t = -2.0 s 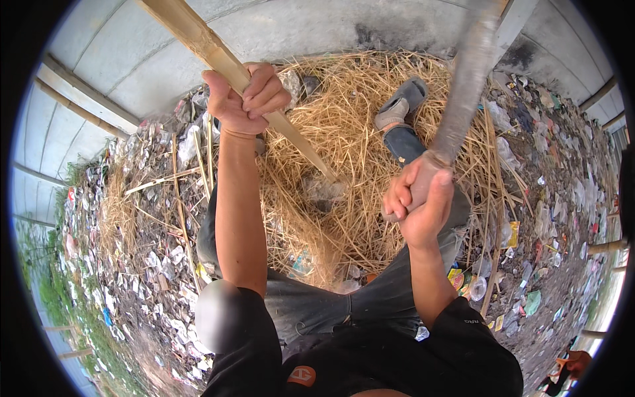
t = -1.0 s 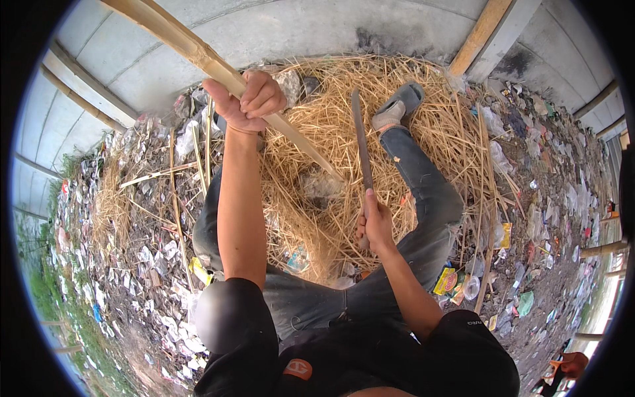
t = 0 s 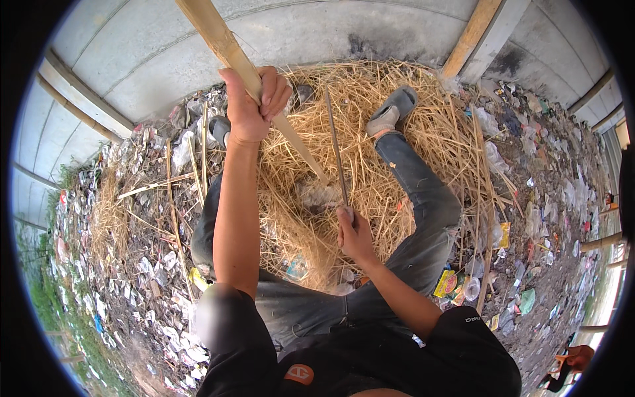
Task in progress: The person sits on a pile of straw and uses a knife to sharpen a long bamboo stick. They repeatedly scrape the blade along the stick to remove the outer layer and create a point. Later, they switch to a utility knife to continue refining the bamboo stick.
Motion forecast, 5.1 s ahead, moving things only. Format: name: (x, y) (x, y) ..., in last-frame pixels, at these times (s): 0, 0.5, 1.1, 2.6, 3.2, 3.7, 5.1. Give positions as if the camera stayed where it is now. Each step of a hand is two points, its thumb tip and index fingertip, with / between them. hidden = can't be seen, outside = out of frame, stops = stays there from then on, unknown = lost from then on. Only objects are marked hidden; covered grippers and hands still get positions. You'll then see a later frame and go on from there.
long split bamboo stick: (253, 81) (239, 73) (225, 88) (229, 77) (209, 87) (234, 79) (226, 86)
long machete-like knife: (341, 174) (384, 108) (401, 125) (337, 191) (381, 145) (368, 160) (342, 217)
left hand: (211, 74)/(261, 105) (234, 75)/(267, 93) (215, 89)/(253, 103) (236, 73)/(259, 100) (215, 82)/(242, 104) (240, 72)/(265, 99) (231, 84)/(259, 106)
right hand: (341, 212)/(341, 226) (395, 151)/(378, 179) (399, 182)/(377, 203) (349, 215)/(350, 239) (391, 171)/(377, 197) (358, 208)/(367, 216) (342, 252)/(349, 258)

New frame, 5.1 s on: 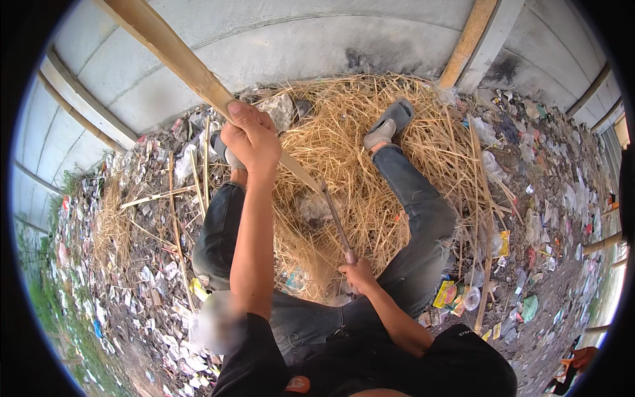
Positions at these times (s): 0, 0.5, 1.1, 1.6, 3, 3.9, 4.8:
long split bamboo stick: (224, 103) (227, 104) (222, 108) (197, 156) (217, 97) (255, 50) (247, 51)
long machete-like knife: (339, 230) (348, 238) (336, 220) (346, 228) (354, 218) hidden (346, 205)
left hand: (229, 102)/(255, 122) (235, 104)/(259, 124) (228, 106)/(254, 127) (174, 147)/(201, 156) (216, 103)/(235, 84) unknown
right hand: (339, 264)/(346, 270) (344, 258)/(349, 262) (332, 254)/(344, 260) (339, 253)/(347, 255) (349, 248)/(356, 255) unknown

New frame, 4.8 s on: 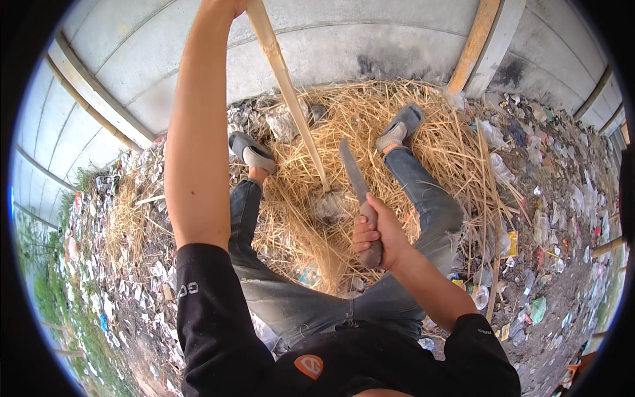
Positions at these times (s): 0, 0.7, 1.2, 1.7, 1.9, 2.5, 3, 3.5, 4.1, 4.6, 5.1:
long split bamboo stick: (274, 56) (240, 78) (254, 61) (258, 64) (231, 64) (239, 63) (247, 61) (266, 62) (255, 69) (212, 66) (205, 115)
long machete-like knife: (361, 195) (358, 120) (331, 170) (325, 181) (340, 102) (418, 36) (354, 121) (336, 195) (333, 204) (359, 181) (363, 236)
left hand: outside outside outside outside outside outside outside outside outside outside/(150, 18) (203, 120)/(190, 110)
right hand: (373, 188)/(367, 218) (385, 144)/(362, 194) (357, 196)/(352, 231) (338, 211)/(341, 235) (365, 131)/(352, 181) (467, 59)/(396, 118) (381, 149)/(369, 194) (344, 210)/(349, 232) (334, 213)/(341, 232) (367, 197)/(367, 220) (370, 248)/(366, 264)

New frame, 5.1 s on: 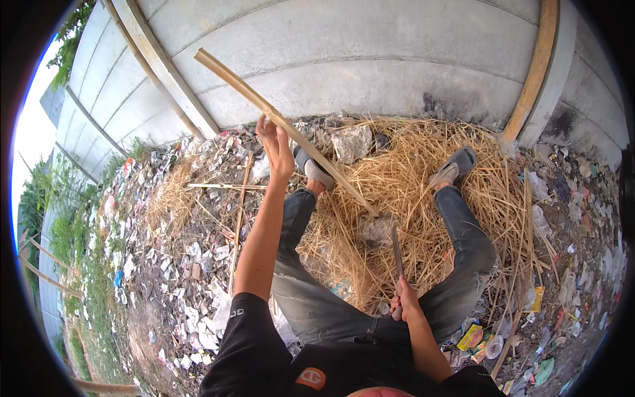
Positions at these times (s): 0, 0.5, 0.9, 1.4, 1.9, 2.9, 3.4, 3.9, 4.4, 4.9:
long split bamboo stick: (280, 121) (261, 122) (304, 46) (353, 86) (342, 92) (309, 99) (346, 106) (349, 102) (332, 100) (339, 105)
long machete-like knife: (399, 263) (398, 261) (394, 262) (404, 251) (401, 258) (400, 239) (471, 181) (543, 162) (478, 109) (421, 151)
left hand: (278, 125)/(266, 114) (285, 135)/(275, 127) (320, 50)/(334, 34) (349, 166)/(351, 163) (350, 153)/(351, 151) (263, 34)/(289, 35) (305, 12)/(323, 39) (314, 13)/(330, 40) (295, 20)/(312, 45) (297, 19)/(317, 47)
right hand: (402, 275)/(395, 290) (398, 274)/(392, 285) (395, 273)/(393, 290) (397, 272)/(400, 286) (394, 274)/(397, 288) (404, 270)/(408, 279) (451, 215)/(415, 221) (531, 189)/(476, 175) (485, 141)/(444, 162) (427, 176)/(414, 206)

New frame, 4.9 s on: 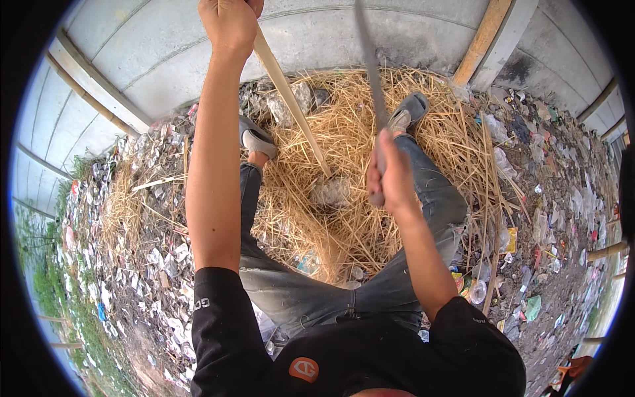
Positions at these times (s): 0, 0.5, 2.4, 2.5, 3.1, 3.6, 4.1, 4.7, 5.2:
long split bamboo stick: (270, 62) (273, 53) (291, 61) (295, 58) (284, 57) (280, 63) (269, 65) (254, 65) (249, 67)
long machete-like knife: (378, 104) (349, 200) (344, 196) (356, 142) (344, 188) (341, 196) (408, 83) (364, 189) (361, 206)
left hand: outside outside outside outside outside outside outside outside/(223, 2) (178, 0)/(215, 17)
right hand: (389, 133)/(376, 168) (350, 209)/(348, 230) (350, 208)/(350, 231) (367, 178)/(360, 205) (357, 191)/(357, 214) (351, 203)/(350, 216) (404, 130)/(376, 152) (369, 208)/(366, 226) (362, 221)/(365, 240)

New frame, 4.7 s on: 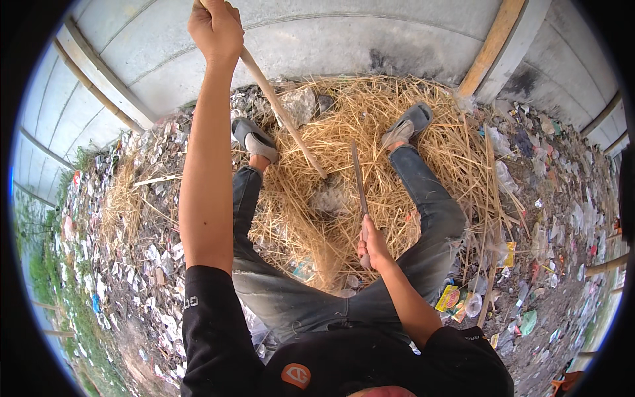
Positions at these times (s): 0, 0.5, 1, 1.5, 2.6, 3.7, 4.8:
long split bamboo stick: (255, 71) (250, 73) (277, 73) (276, 71) (253, 78) (277, 76) (212, 105)
long machete-like knife: (362, 198) (358, 215) (344, 174) (426, 131) (417, 99) (333, 197) (326, 183)
left hand: outside/(227, 6) (182, 4)/(218, 22) outside/(245, 8) outside/(248, 11) outside/(232, 28) outside/(250, 9) outside/(155, 36)
right hand: (366, 217)/(363, 236) (359, 230)/(361, 249) (352, 207)/(345, 220) (379, 180)/(358, 195) (381, 150)/(354, 165) (336, 206)/(336, 225) (341, 205)/(344, 231)

